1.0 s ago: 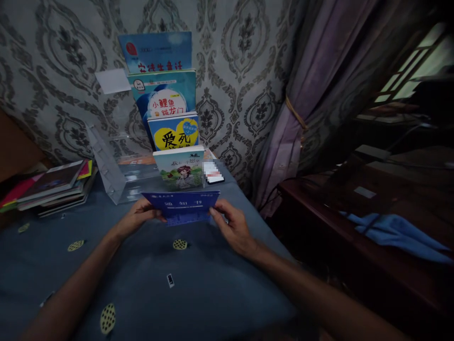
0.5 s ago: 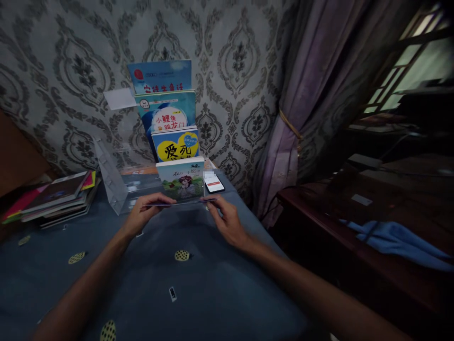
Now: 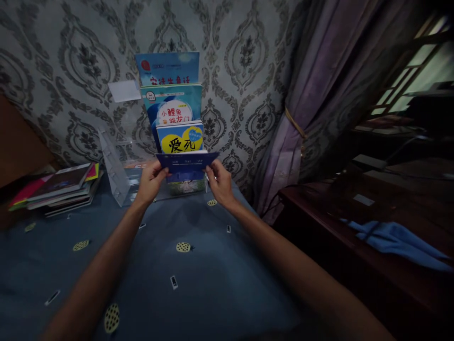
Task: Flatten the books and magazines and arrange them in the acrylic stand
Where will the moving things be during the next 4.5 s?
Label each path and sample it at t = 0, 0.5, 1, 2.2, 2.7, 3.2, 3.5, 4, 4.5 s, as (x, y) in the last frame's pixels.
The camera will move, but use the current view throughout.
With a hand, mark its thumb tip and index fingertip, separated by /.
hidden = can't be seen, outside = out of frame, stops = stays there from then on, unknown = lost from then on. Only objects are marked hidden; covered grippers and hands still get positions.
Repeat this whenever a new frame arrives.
paperback with blue illustrated front and dark back: (64, 180) (64, 180) (64, 180) (64, 180) (64, 180) (64, 180) (64, 180) (65, 179) (60, 192)
left hand: (172, 167)/(173, 164) (169, 176)/(171, 176) (169, 178)/(170, 179) (168, 180)/(168, 175) (169, 181)/(169, 177) (150, 189)/(153, 178) (92, 182)/(94, 176) (69, 190)/(70, 181) (57, 208)/(63, 198)

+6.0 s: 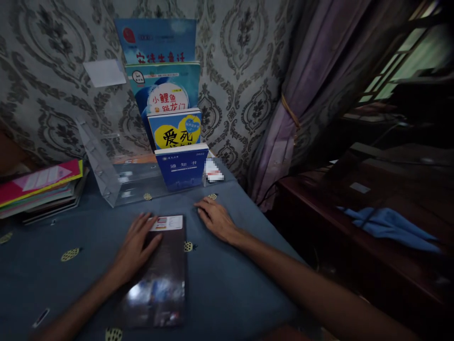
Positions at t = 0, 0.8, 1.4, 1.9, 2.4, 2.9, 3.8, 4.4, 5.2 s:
paperback with blue illustrated front and dark back: (157, 268) (188, 245) (187, 247) (186, 245) stops
left hand: (156, 234)/(158, 217) (171, 217)/(174, 207) (169, 215)/(172, 207) (169, 216)/(173, 209) (169, 217)/(174, 211) (169, 218)/(177, 211) (179, 218)/(193, 208) (184, 213)/(201, 204) (189, 217)/(202, 210)
right hand: (199, 210)/(191, 206) (186, 222)/(181, 209) (195, 214)/(188, 204) (196, 212)/(191, 205) (199, 208)/(193, 204) (204, 205)/(194, 200) stops

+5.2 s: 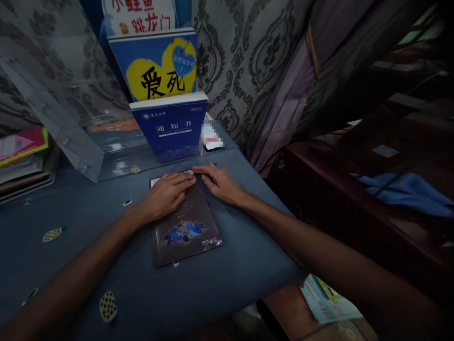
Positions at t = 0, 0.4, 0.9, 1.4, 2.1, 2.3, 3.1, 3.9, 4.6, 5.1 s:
left hand: (183, 190)/(198, 183) (192, 199)/(201, 190) (192, 203)/(203, 195) (195, 211)/(207, 203) (198, 223)/(210, 214) (198, 228)/(211, 219) (204, 256)/(223, 244) (158, 198)/(168, 184) (142, 194)/(156, 183) (141, 195)/(157, 184)
right hand: (203, 177)/(189, 169) (200, 178)/(188, 171) (199, 182)/(188, 173) (199, 187)/(187, 175) (197, 193)/(187, 177) (198, 198)/(186, 178) (197, 206)/(185, 180) (194, 199)/(185, 179) (157, 211)/(146, 206) (160, 244)/(148, 242)

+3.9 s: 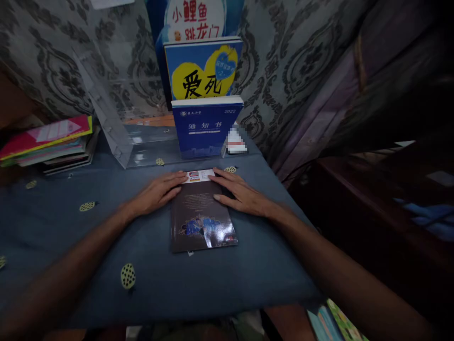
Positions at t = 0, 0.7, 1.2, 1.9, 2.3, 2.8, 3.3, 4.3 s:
left hand: (180, 190)/(190, 179) (164, 185)/(178, 177) (164, 185)/(179, 178) (164, 195)/(178, 185) (159, 246)/(179, 232) (160, 275)/(185, 261) (197, 269)/(215, 253) (229, 245)/(228, 225)
right hand: (214, 197)/(206, 177) (178, 202)/(168, 195) (179, 231)/(167, 228) (189, 250)/(169, 253) (187, 252)/(177, 247) (218, 247)/(212, 226) (230, 235)/(215, 222) (238, 230)/(217, 221)

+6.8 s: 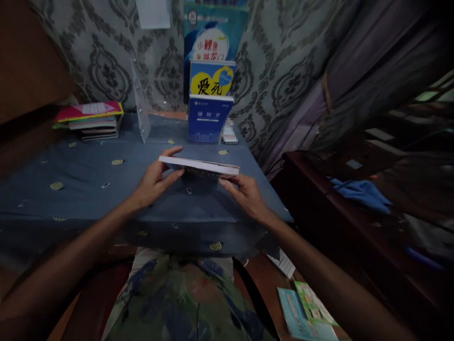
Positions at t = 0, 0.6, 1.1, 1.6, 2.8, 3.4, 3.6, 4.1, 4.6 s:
paperback with blue illustrated front and dark back: (199, 169) (182, 171) (181, 174) (182, 169) (182, 174) stops
left hand: (184, 171)/(183, 148) (182, 150)/(184, 147) (203, 183)/(200, 165) (200, 171)/(200, 168) (192, 156)/(195, 154) (200, 165)/(208, 163) (200, 165)/(207, 160) (202, 170)/(209, 167) (202, 170)/(209, 165)
right hand: (219, 179)/(214, 178) (197, 168)/(203, 179) (209, 144)/(205, 149) (214, 143)/(207, 150) (212, 150)/(211, 161) (211, 149)/(211, 162) (210, 150)/(209, 160) (209, 154)/(205, 156) (209, 153)/(204, 156)

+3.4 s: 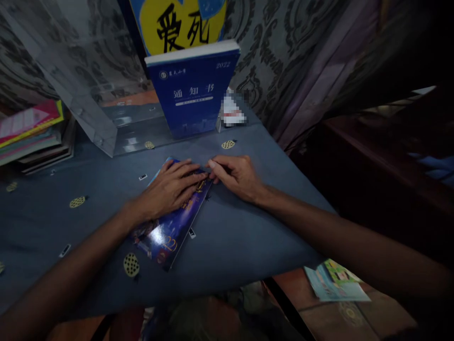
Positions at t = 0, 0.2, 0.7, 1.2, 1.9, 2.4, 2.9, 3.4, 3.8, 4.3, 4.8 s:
paperback with blue illustrated front and dark back: (172, 210) (174, 210) (174, 210) (174, 207) (176, 203) (179, 196) stops
left hand: (195, 186)/(208, 176) (196, 184)/(204, 171) (200, 195)/(210, 183) (201, 194)/(209, 179) (199, 257)/(213, 209) (209, 239)/(217, 211) (182, 254)/(207, 238) (155, 266)/(168, 246) (163, 235)/(171, 216) (160, 172)/(167, 162) (159, 169)/(166, 161)
right hand: (207, 162)/(211, 179) (206, 163)/(208, 173) (205, 167)/(199, 167) (205, 167)/(198, 168) (202, 176)/(192, 170) (202, 173)/(191, 171) (203, 188)/(192, 179) (190, 252)/(172, 249) (190, 227)/(176, 211) (187, 168)/(177, 161) (189, 168)/(178, 161)

